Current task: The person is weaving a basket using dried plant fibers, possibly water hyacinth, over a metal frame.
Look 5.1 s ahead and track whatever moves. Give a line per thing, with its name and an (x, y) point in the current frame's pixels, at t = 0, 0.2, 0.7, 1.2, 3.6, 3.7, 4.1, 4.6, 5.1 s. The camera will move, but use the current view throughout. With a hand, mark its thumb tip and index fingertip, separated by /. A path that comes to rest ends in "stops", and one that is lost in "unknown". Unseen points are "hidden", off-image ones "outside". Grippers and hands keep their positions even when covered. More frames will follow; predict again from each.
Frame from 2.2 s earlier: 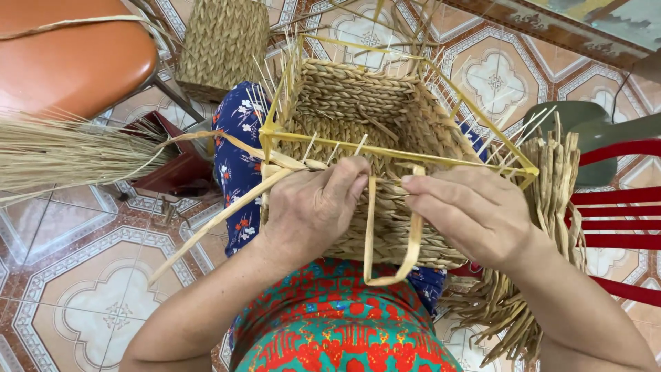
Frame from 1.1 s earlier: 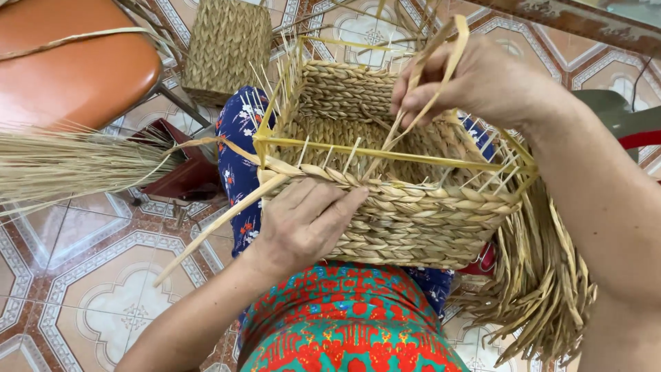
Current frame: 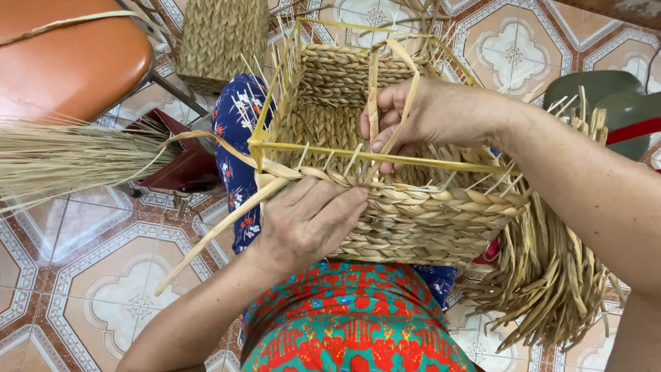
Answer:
dried water hyacinth weaving strand: (393, 44) (391, 50) (381, 54) (374, 60) hidden (503, 91) (377, 231) (433, 119) (414, 42)
left hand: (358, 208)/(363, 192) (372, 202)/(362, 194) (374, 200)/(363, 196) (380, 195)/(370, 195) (374, 176)/(372, 169) (371, 177)/(367, 170) (371, 185)/(364, 175) (374, 176)/(361, 176) (367, 210)/(383, 190)
right hand: (374, 142)/(370, 136) (375, 156)/(368, 147) (372, 178)/(361, 180) (380, 183)/(380, 187) unknown

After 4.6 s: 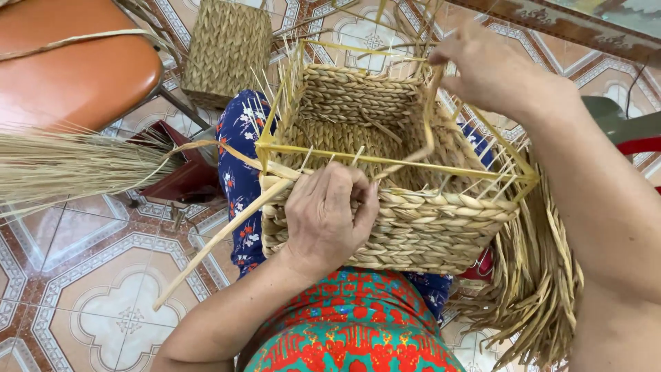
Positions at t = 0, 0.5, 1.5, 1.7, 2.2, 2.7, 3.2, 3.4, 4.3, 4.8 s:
dried water hyacinth weaving strand: (429, 129) (410, 57) (370, 103) (369, 111) (382, 164) (445, 204) (500, 240) (456, 85) (369, 230) (380, 112)
left hand: (371, 183)/(358, 182) (365, 216)/(380, 196) (382, 225)/(386, 212) (390, 233)/(388, 222) (358, 210)/(374, 185) (354, 203)/(371, 181) (356, 201)/(381, 184) (354, 210)/(380, 187) (369, 215)/(357, 206) (361, 228)/(357, 222)
right hand: (444, 74)/(431, 65) (389, 140)/(380, 137) (384, 190)/(376, 185) (385, 189)/(383, 188) (397, 228)/(391, 201) unknown

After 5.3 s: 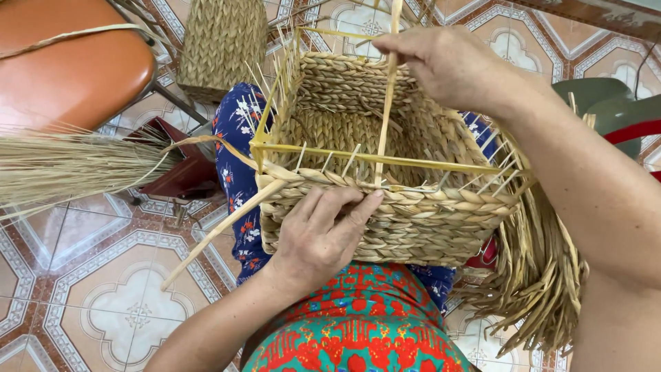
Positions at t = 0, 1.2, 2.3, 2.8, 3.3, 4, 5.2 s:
dried water hyacinth weaving strand: (390, 88) (381, 98) (374, 159) (417, 281) (517, 116) (364, 203) (397, 89)
left hand: (359, 217)/(378, 192) (362, 226)/(376, 205) (361, 198)/(368, 177) (351, 200)/(372, 179) (362, 202)/(388, 185) (372, 204)/(370, 180) (360, 214)/(373, 190)
right hand: (407, 63)/(381, 43) (378, 139)/(367, 142) (391, 223)/(386, 202) (616, 346)/(602, 336) outside/(643, 114) (380, 156)/(379, 158) (396, 65)/(388, 70)

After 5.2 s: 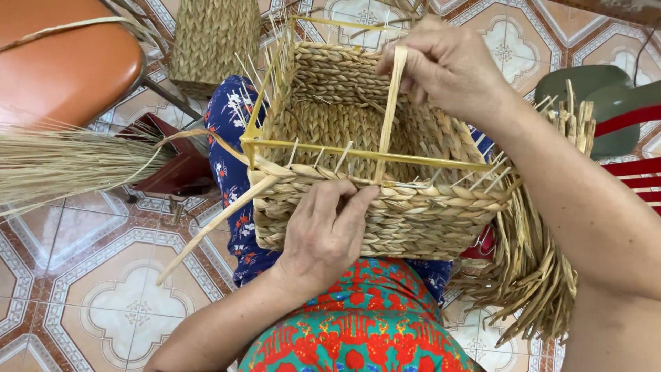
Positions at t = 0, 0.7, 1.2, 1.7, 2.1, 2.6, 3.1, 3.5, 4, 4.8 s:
dried water hyacinth weaving strand: (396, 83) (387, 87) (392, 86) (382, 89) (379, 98) (381, 104) (376, 204) (387, 247) (505, 230) (373, 166)
left hand: (359, 210)/(371, 185) (356, 217)/(372, 199) (356, 219)/(374, 198) (359, 220)/(375, 200) (358, 220)/(376, 200) (380, 207)/(371, 198) (406, 300)/(423, 261) (356, 211)/(378, 178) (352, 210)/(381, 177) (370, 208)/(381, 179)
right hand: (394, 58)/(386, 63) (375, 117)/(369, 123) (372, 141)/(365, 129) (372, 164)/(359, 154) (372, 186)/(358, 169) (378, 193)/(369, 192) (409, 126)/(395, 102) (381, 231)/(377, 207) (581, 233)/(572, 233) (404, 178)/(392, 176)

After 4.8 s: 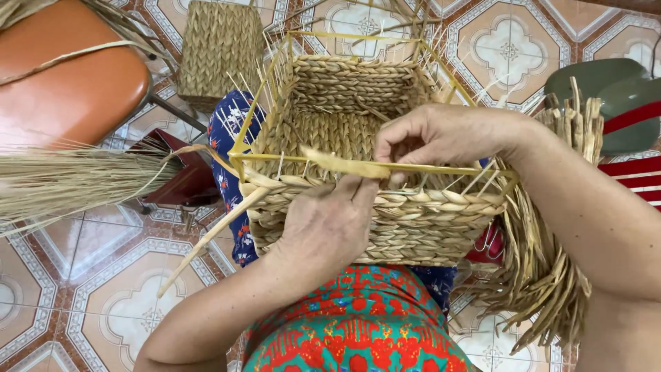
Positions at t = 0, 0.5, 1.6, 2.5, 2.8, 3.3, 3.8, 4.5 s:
dried water hyacinth weaving strand: (362, 168) (406, 103) (405, 93) (376, 131) (379, 145) (397, 144) (363, 266) (449, 91)
left hand: (361, 210)/(370, 180) (345, 214)/(366, 191) (363, 223)/(380, 187) (361, 225)/(380, 199) (361, 202)/(357, 177) (367, 184)/(358, 173) (368, 181)/(357, 170) (384, 198)/(378, 165)
right hand: (393, 179)/(382, 177) (407, 112)/(408, 113) (415, 74)/(411, 63) (376, 150)/(368, 151) (384, 177)/(380, 173) (395, 218)/(393, 191) outside/(381, 370) (544, 21)/(515, 44)

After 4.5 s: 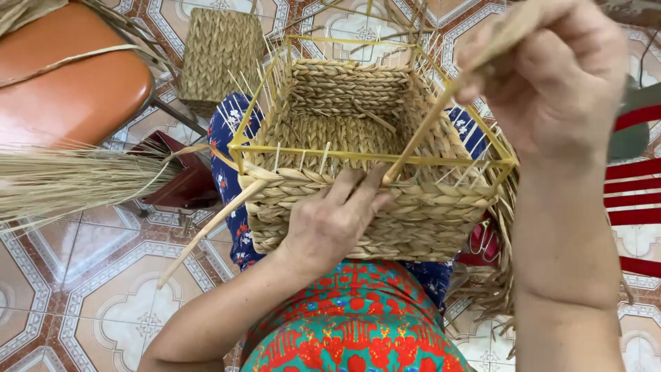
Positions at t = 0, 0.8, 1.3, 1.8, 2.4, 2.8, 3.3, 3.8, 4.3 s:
dried water hyacinth weaving strand: (446, 98) (488, 279) (481, 97) (402, 198) (401, 95) (400, 92) (383, 120) (384, 128) (382, 133)
left hand: (384, 202)/(378, 169) (365, 199)/(373, 179) (351, 207)/(382, 189) (373, 200)/(380, 181) (377, 202)/(373, 173) (387, 186)/(379, 179) (378, 197)/(365, 178) (383, 203)/(368, 182) (383, 202)/(368, 183)
right hand: (535, 34)/(508, 54) (418, 231)/(416, 222) (419, 137)/(420, 122) (389, 179)/(379, 176) (395, 77)/(377, 61) (413, 70)/(401, 62) (379, 141)/(369, 141) (381, 143)/(370, 144) (379, 162)/(370, 152)

